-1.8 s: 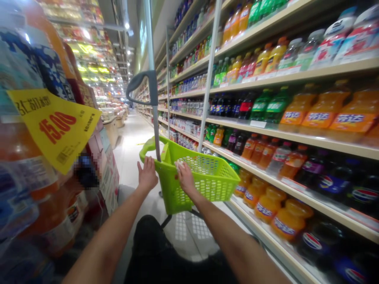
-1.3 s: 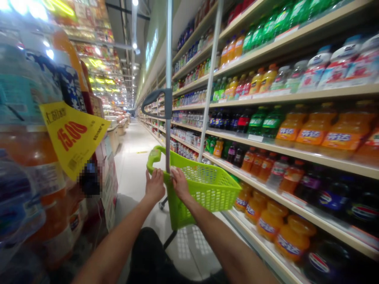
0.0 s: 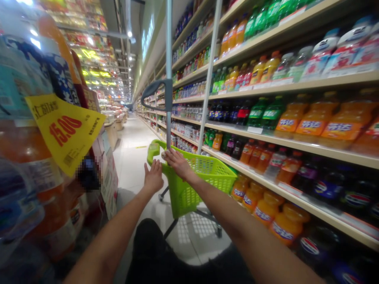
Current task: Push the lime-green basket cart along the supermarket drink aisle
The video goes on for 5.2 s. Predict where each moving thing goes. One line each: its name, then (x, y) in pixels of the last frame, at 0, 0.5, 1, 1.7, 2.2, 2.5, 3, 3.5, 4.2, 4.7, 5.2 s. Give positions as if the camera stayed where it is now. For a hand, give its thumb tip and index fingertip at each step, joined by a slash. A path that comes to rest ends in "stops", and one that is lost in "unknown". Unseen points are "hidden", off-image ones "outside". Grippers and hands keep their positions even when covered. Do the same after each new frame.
small white wipe: (165, 155) (166, 168) (167, 179) (168, 178) (165, 173) (164, 174) (169, 167) (169, 169) (167, 170) (169, 169) (172, 182)
left hand: (160, 179)/(161, 164) (155, 178)/(155, 162) (159, 187)/(157, 180) (168, 183)/(170, 185) (170, 179)/(171, 178) (169, 179)/(171, 175) (166, 187)/(168, 180) (159, 194)/(160, 180) (163, 193)/(164, 178) stops
right hand: (170, 163)/(162, 159) (169, 176)/(162, 171) (173, 188)/(166, 179) (172, 188)/(168, 181) (164, 185)/(162, 175) (166, 182)/(160, 177) (171, 174)/(166, 169) (173, 180)/(166, 173) (172, 178)/(165, 170) (174, 180)/(167, 172) (176, 188)/(169, 182)

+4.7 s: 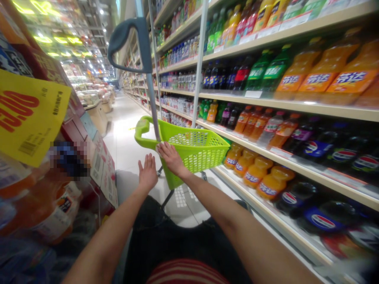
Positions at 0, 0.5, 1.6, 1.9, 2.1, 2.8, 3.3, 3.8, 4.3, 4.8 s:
small white wipe: (159, 147) (164, 159) (162, 159) (163, 140) (168, 143) (169, 143) (176, 140) (178, 104) (184, 137) (194, 137)
left hand: (153, 173)/(154, 157) (154, 174)/(156, 158) (155, 171)/(157, 155) (149, 156)/(148, 139) (149, 154)/(147, 138) (153, 158)/(149, 141) (166, 156)/(164, 142) (171, 150)/(171, 140) (180, 150)/(177, 143) (176, 144)/(169, 135)
right hand: (165, 157)/(157, 150) (169, 165)/(161, 160) (170, 164)/(162, 159) (170, 149)/(162, 139) (174, 151)/(167, 141) (175, 153)/(167, 142) (181, 150)/(175, 138) (185, 112)/(171, 104) (190, 147)/(180, 138) (201, 146)/(191, 136)

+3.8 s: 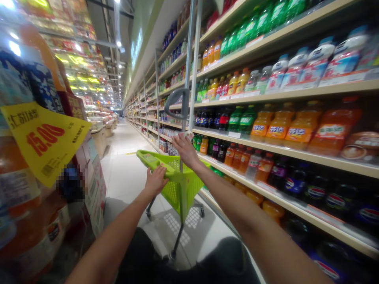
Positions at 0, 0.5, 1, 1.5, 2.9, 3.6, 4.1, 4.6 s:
small white wipe: (175, 141) (179, 167) (187, 168) (192, 167) (178, 167) (177, 171) (166, 172) (154, 160)
left hand: (167, 179)/(168, 169) (175, 178)/(173, 172) (172, 173)/(166, 165) (169, 178)/(166, 164) (165, 184)/(165, 167) (179, 175)/(179, 170) (161, 175)/(167, 171) (162, 173)/(163, 160)
right hand: (180, 148)/(170, 141) (184, 177)/(176, 168) (193, 176)/(185, 167) (196, 178)/(189, 167) (182, 180)/(176, 168) (189, 180)/(191, 166) (182, 181)/(179, 171) (183, 182)/(181, 172)

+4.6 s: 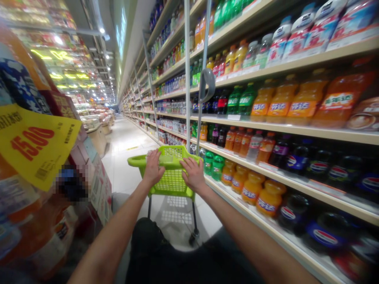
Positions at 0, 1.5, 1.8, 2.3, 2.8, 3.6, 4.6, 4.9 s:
lime-green basket cart: (169, 169) (168, 169) (168, 168) (168, 168) (168, 170) (169, 171) (177, 168) (177, 167)
small white wipe: (151, 153) (185, 157) (172, 153) (163, 153) (171, 153) (162, 158) (162, 161) (174, 161)
left hand: (161, 165)/(160, 152) (185, 166)/(192, 159) (171, 164)/(177, 155) (165, 163)/(171, 153) (169, 164)/(177, 156) (160, 164)/(166, 158) (159, 167)/(164, 160) (168, 169)/(176, 162)
right hand: (183, 171)/(180, 162) (196, 165)/(197, 150) (192, 165)/(192, 153) (191, 167)/(189, 153) (188, 165)/(186, 157) (192, 162)/(191, 159) (189, 160)/(187, 155) (190, 160)/(187, 155)

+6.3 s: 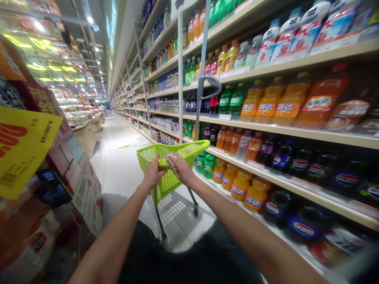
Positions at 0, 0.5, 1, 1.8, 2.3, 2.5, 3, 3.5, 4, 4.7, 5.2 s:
small white wipe: (170, 159) (172, 159) (174, 159) (182, 157) (188, 155) (181, 163) (180, 166) (191, 161) (184, 175) (185, 172) (184, 178)
left hand: (164, 171)/(160, 155) (171, 170)/(167, 155) (168, 178)/(166, 160) (176, 178)/(173, 161) (172, 179)/(172, 163) (171, 178)/(174, 163) (179, 167)/(183, 166) (187, 176)/(189, 174) (177, 191)/(178, 178) stops
right hand: (173, 167)/(168, 157) (176, 165)/(170, 156) (176, 164)/(173, 156) (185, 162)/(181, 155) (188, 164)/(182, 157) (184, 170)/(177, 164) (181, 172)/(181, 160) (195, 171)/(189, 160) (190, 184)/(180, 177) (190, 181)/(181, 174) (189, 187)/(180, 180)

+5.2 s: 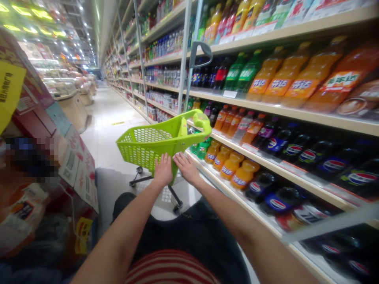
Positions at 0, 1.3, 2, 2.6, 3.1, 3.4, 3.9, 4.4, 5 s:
lime-green basket cart: (159, 144) (158, 145) (157, 145) (156, 145) (157, 146) (155, 147) stops
small white wipe: (177, 156) (183, 144) (201, 126) (196, 127) (194, 130) (180, 135) (176, 137) (172, 138) (167, 159)
left hand: (169, 170)/(171, 156) (169, 166)/(170, 151) (170, 164)/(172, 148) (168, 159)/(167, 143) (172, 157)/(168, 140) (170, 159)/(167, 142) (168, 159)/(167, 143) (164, 160)/(165, 145) (155, 171)/(156, 155)
right hand: (181, 165)/(173, 158) (188, 154)/(180, 145) (204, 140)/(201, 126) (199, 139)/(194, 126) (198, 139)/(193, 128) (184, 144)/(177, 136) (180, 145)/(173, 137) (174, 147)/(168, 139) (171, 167)/(163, 161)

